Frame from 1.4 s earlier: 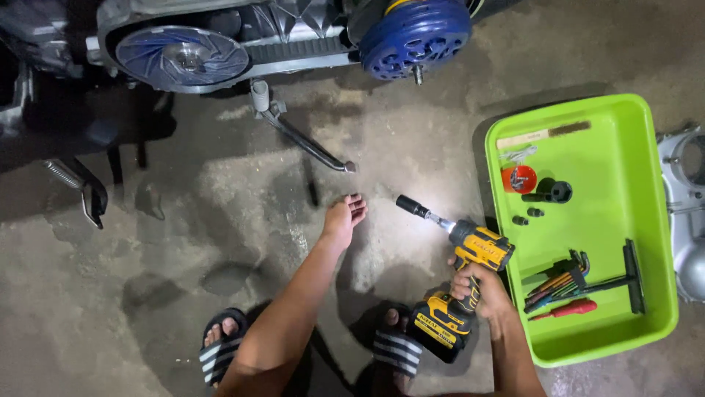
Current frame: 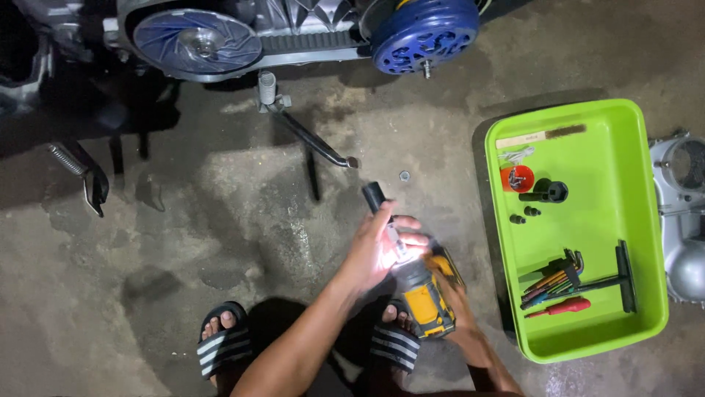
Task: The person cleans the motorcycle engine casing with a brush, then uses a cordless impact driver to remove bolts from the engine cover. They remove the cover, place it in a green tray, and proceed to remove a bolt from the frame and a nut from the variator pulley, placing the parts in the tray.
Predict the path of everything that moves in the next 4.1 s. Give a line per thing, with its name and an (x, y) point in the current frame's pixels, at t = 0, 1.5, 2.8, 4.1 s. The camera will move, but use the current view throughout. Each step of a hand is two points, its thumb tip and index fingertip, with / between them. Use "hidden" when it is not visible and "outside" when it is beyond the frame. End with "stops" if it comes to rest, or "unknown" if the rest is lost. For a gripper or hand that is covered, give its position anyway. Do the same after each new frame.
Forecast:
yellow and black cordless impact driver: (419, 289) (394, 246) stops
blue perforated clutch bell: (425, 35) (425, 35) (425, 35) (412, 27)
small silver nut: (404, 175) (570, 231) hidden hidden
left hand: (385, 208)/(399, 210) (487, 261)/(488, 248) (463, 255)/(461, 248) outside/(395, 10)
right hand: (422, 301)/(430, 269) (548, 229)/(557, 222) (515, 213)/(534, 209) outside/(406, 12)

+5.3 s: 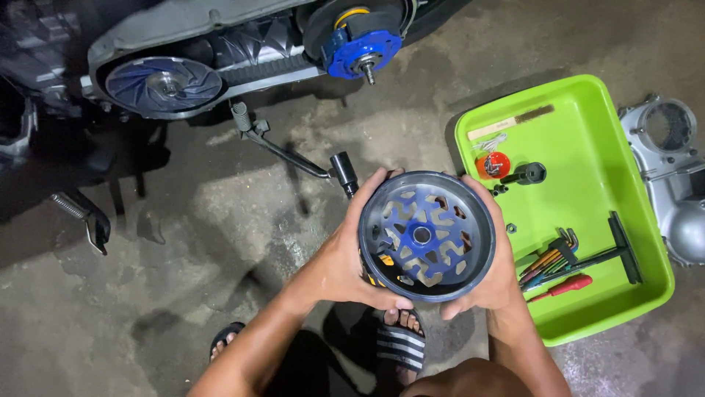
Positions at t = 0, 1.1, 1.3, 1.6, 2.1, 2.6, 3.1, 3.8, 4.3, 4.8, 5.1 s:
blue perforated clutch bell: (425, 236) (442, 254) (468, 229) (444, 198) (422, 201) (432, 199) (467, 221) (598, 138) (569, 124) (560, 141) (560, 141)
left hand: (407, 307)/(379, 169) (423, 334)/(390, 186) (450, 309)/(396, 179) (422, 260)/(384, 179) (418, 260)/(386, 189) (415, 258)/(387, 192) (454, 277)/(431, 193) (453, 237)/(449, 207) (443, 260)/(439, 225) (450, 247)/(450, 222) (399, 218)/(403, 209)
right hand: (450, 317)/(467, 180) (523, 234)/(443, 173) (528, 202)/(465, 165) (420, 212)/(463, 164) (401, 228)/(422, 177) (424, 215)/(452, 173) (519, 202)/(456, 186) (593, 144)/(642, 135) (542, 129)/(601, 112) (529, 111)/(551, 98) (437, 120)/(436, 110)

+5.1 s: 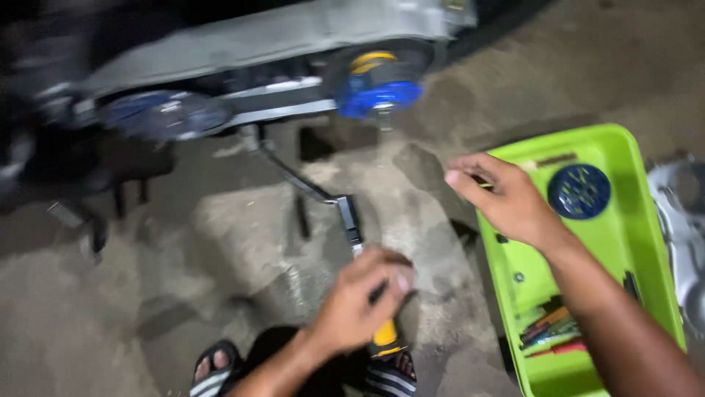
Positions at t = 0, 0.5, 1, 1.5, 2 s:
left hand: (400, 285)/(406, 275) (218, 178)/(231, 176) (351, 216)/(369, 212) (354, 224)/(368, 222) (357, 238)/(368, 237)
right hand: (451, 176)/(451, 163) (445, 274)/(439, 241) (363, 320)/(377, 280) (363, 319)/(363, 283) (359, 221)/(339, 234)

